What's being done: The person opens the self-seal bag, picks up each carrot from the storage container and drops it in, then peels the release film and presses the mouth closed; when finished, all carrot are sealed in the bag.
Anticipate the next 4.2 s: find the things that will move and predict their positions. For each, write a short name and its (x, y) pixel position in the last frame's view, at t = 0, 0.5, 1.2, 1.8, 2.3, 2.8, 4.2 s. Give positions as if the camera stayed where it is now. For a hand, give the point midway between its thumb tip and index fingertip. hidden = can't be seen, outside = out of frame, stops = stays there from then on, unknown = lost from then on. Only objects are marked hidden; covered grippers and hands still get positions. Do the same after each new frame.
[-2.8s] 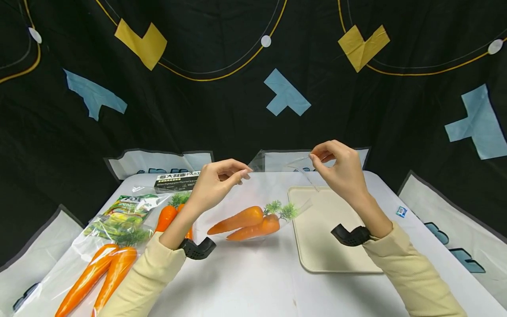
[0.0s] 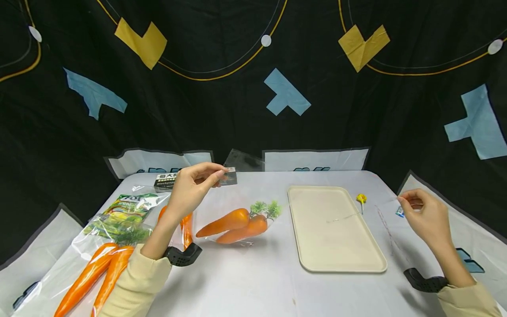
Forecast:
thin clear release film strip: (363, 211) (398, 203) (407, 207) (387, 228) (388, 230) (390, 238) (390, 238)
right hand: (394, 198) (418, 194) (424, 190) (400, 205) (399, 209) (407, 212) (351, 197)

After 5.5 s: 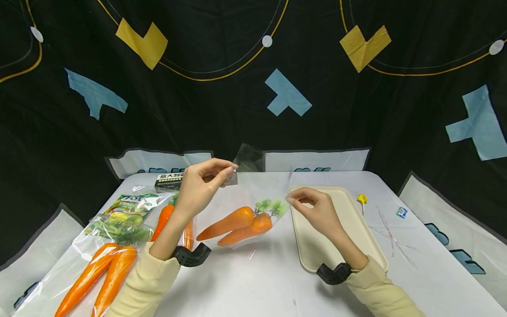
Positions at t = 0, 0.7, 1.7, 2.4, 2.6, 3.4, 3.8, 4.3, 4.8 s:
clear self-seal bag with two carrots: (242, 210) (253, 215) (250, 226) (251, 225) (251, 225) (250, 225) (250, 224) (241, 219) (233, 217)
left hand: (228, 169) (212, 180) (207, 188) (206, 189) (207, 189) (211, 193) (208, 193) (203, 180) (200, 178)
right hand: (283, 198) (298, 189) (297, 199) (297, 200) (294, 202) (288, 204) (284, 199) (269, 182) (255, 179)

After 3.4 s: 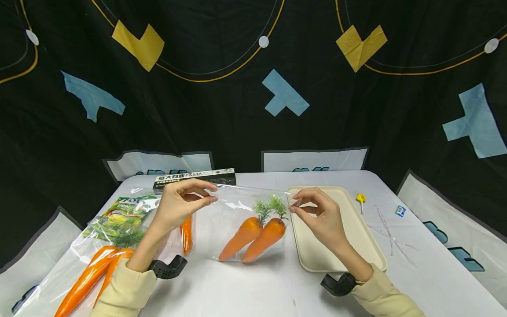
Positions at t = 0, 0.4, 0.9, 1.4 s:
clear self-seal bag with two carrots: (248, 225) (248, 224) (239, 220) (232, 217)
left hand: (209, 194) (206, 194) (201, 181) (198, 180)
right hand: (286, 204) (282, 199) (267, 182) (254, 180)

